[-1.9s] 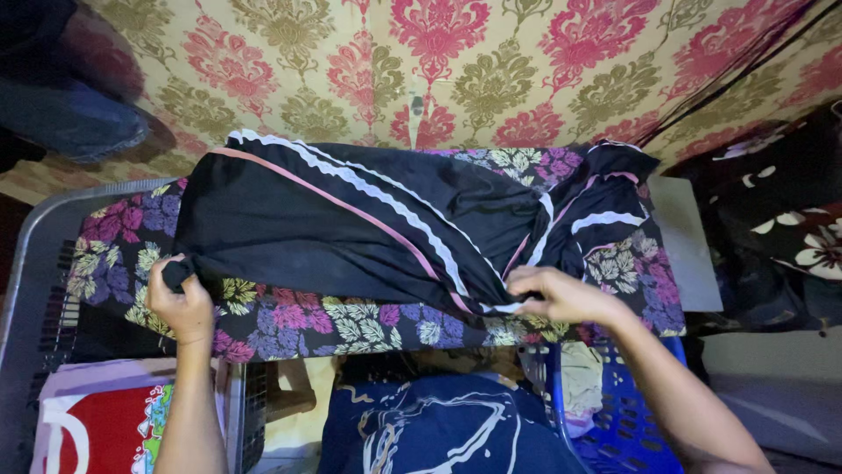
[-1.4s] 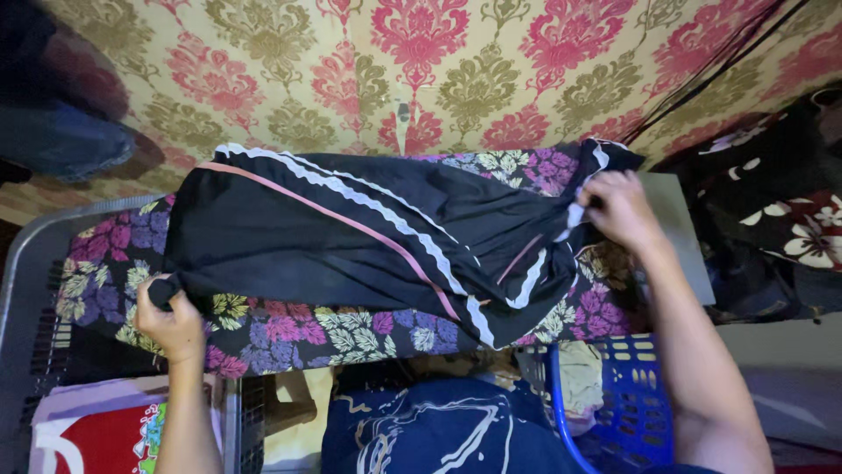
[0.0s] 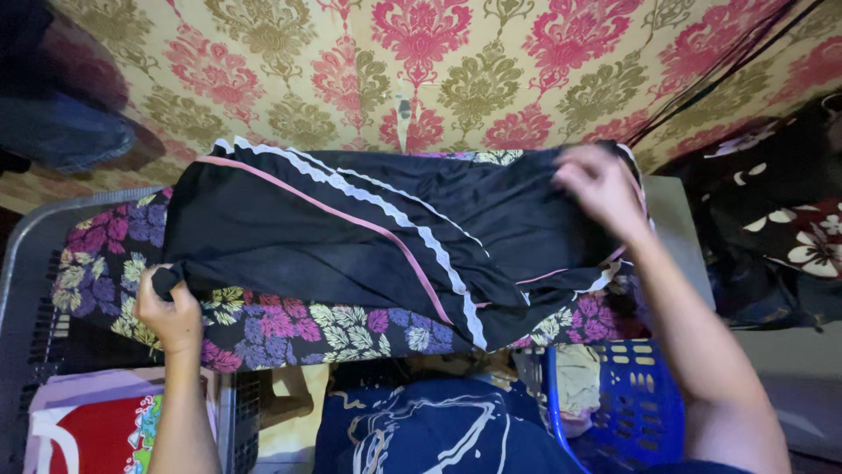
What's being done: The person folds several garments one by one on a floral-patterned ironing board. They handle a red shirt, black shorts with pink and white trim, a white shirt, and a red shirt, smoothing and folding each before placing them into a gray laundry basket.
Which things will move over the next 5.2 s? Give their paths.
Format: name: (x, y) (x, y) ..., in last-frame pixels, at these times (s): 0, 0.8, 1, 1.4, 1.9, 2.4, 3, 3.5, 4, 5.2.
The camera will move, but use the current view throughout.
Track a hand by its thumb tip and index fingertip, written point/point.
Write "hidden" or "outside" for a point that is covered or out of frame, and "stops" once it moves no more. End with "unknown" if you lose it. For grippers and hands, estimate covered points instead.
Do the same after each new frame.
black shorts with pink and white trim: (388, 237) (398, 230) (396, 229) (396, 226) (396, 233) (400, 238) (411, 233) (357, 201) (383, 28) (361, 239)
left hand: (175, 269)/(175, 271) (153, 254)/(149, 251) (141, 240)/(139, 240) (142, 237)/(137, 233) (140, 239)/(136, 235) (147, 230)/(144, 224) (125, 201)/(120, 200) outside unknown
right hand: (567, 177)/(567, 169) (567, 219)/(509, 218) (511, 302)/(516, 234) (571, 231)/(560, 209) (553, 293)/(540, 256) (519, 324)/(515, 291) (544, 293)/(546, 275) (761, 105)/(748, 102) (814, 16)/outside (460, 222)/(452, 212)

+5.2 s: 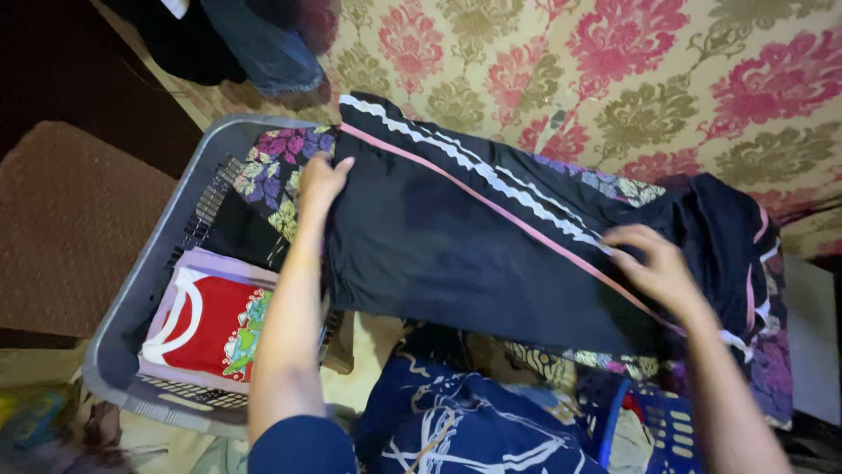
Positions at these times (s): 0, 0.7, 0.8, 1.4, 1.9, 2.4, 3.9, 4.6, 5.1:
black shorts with pink and white trim: (507, 237) (473, 227) (453, 225) (451, 194) (463, 227) (477, 223) (525, 223) (429, 216) (385, 208)
left hand: (351, 162)/(328, 154) (369, 228)/(347, 192) (351, 231)/(333, 193) (370, 201)/(354, 160) (529, 254)/(527, 213) (674, 289)/(686, 251) (723, 271)/(756, 238) (402, 196)/(423, 172) (326, 197)/(315, 176)
right hand: (614, 255)/(608, 244) (378, 117)/(371, 94) (366, 115)/(360, 97) (391, 212)/(385, 167) (761, 287)/(778, 285) (775, 293)/(793, 283) (750, 356)/(729, 338) (538, 197)/(539, 202) (438, 166)/(438, 143)

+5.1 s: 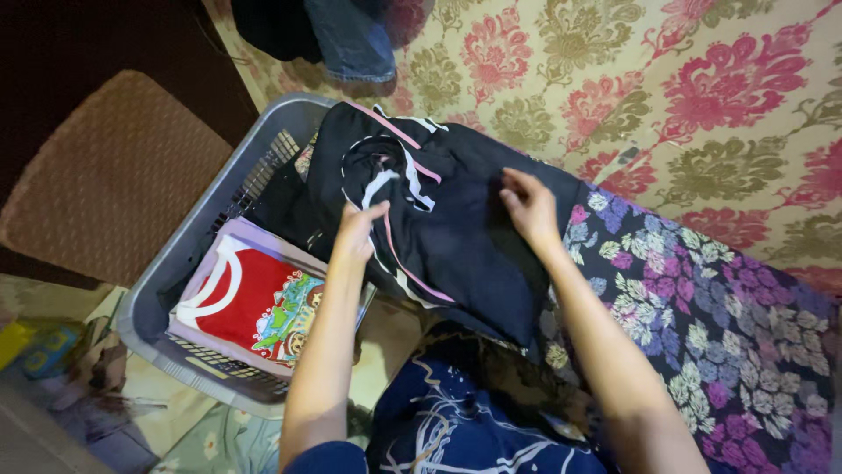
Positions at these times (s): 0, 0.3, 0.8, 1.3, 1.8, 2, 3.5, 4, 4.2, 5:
black shorts with pink and white trim: (441, 224) (441, 220) (442, 223) (428, 201) (506, 238) (582, 285) (613, 330) (596, 293) (563, 273) (559, 265)
left hand: (384, 202)/(375, 179) (347, 182)/(317, 153) (380, 93)/(369, 70) (504, 331)/(532, 288) (590, 380)/(628, 356) (690, 450)/(729, 424) (663, 332)/(649, 272) (590, 251)/(598, 241) (503, 207)/(528, 214) (496, 264)/(495, 211)
right hand: (503, 192)/(507, 168) (540, 185)/(547, 162) (565, 183)/(574, 181) (554, 188)/(572, 166) (655, 232)/(674, 208) (745, 279)/(771, 258) (746, 430)/(760, 425) (667, 314)/(689, 279) (547, 274)/(559, 225) (594, 392)/(575, 371)

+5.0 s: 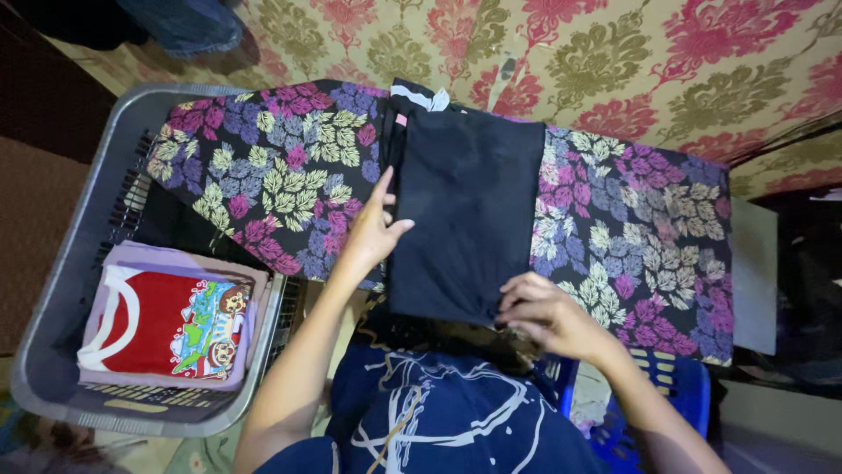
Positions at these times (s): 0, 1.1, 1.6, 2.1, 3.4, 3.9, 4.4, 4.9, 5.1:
black shorts with pink and white trim: (463, 211) (470, 211) (477, 194) (479, 197) (467, 194) stops
left hand: (407, 226)/(390, 171) (409, 240)/(440, 218) (423, 200)/(409, 165) (483, 194)/(465, 151) (538, 256)/(552, 211) (538, 258)/(551, 211) (538, 256)/(549, 208) (471, 183)/(462, 153) (430, 167)/(416, 136)
right hand: (519, 326)/(497, 313) (543, 252)/(529, 229) (545, 208)/(542, 183) (519, 174)/(523, 150) (541, 162)/(538, 155) (541, 156)/(537, 148) (546, 140)/(542, 136) (507, 181)/(524, 152) (517, 173)/(535, 148)

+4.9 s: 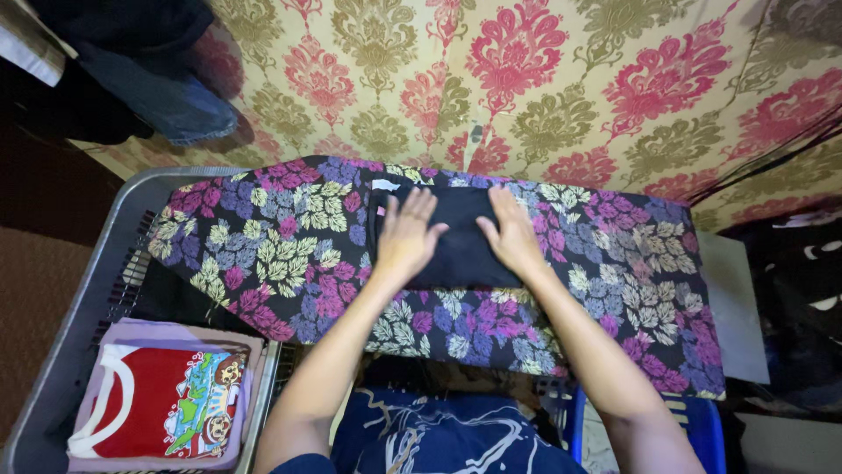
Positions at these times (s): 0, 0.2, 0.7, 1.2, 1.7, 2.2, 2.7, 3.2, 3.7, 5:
black shorts with pink and white trim: (447, 237) (446, 240) (460, 230) (285, 277) (155, 350) (172, 291) (162, 293) (162, 293) hidden hidden
blue plastic laundry basket: (647, 435) (647, 435) (647, 435) (647, 435) (647, 435) (647, 435) (647, 435) (647, 435) (647, 435) outside
left hand: (445, 227)/(434, 200) (405, 216)/(389, 190) (413, 242)/(371, 204) (219, 312)/(174, 274) (86, 356)/(86, 329) (113, 269)/(93, 252) (233, 168)/(222, 148) (506, 227)/(506, 201) (709, 392)/(719, 357) (622, 449)/(610, 432)
right hand: (480, 221)/(492, 193) (488, 213)/(503, 188) (518, 232)/(524, 212) (340, 290)/(347, 246) (192, 358)/(162, 325) (208, 346)/(193, 300) (275, 228)/(280, 171) (534, 222)/(568, 185) (800, 398)/(798, 374) outside

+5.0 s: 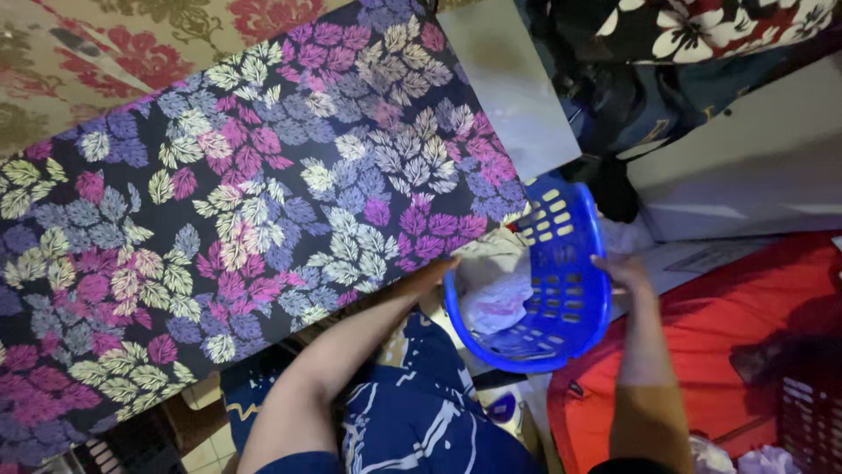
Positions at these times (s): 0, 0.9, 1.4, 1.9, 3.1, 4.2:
blue plastic laundry basket: (529, 279) (543, 318) (521, 331) (502, 323) (528, 310) (530, 324)
bunch of white, pink-striped and green clothes: (495, 279) (500, 284) (625, 286) (393, 81) (400, 130) (400, 130)
bunch of red and navy clothes: hidden (467, 259) (467, 259) (467, 259) (489, 260) (566, 266)
white shirt: hidden hidden (468, 337) (468, 337) (468, 337) (486, 318)
left hand: (462, 254)/(455, 241) (455, 307)/(450, 295) (446, 302)/(441, 307) (431, 302)/(425, 302) (441, 308)/(438, 284) (476, 274)/(470, 245)
right hand: (584, 253)/(597, 257) (450, 277)/(458, 263) (663, 296)/(672, 242) (420, 39)/outside (445, 281)/(445, 254) (594, 263)/(589, 252)

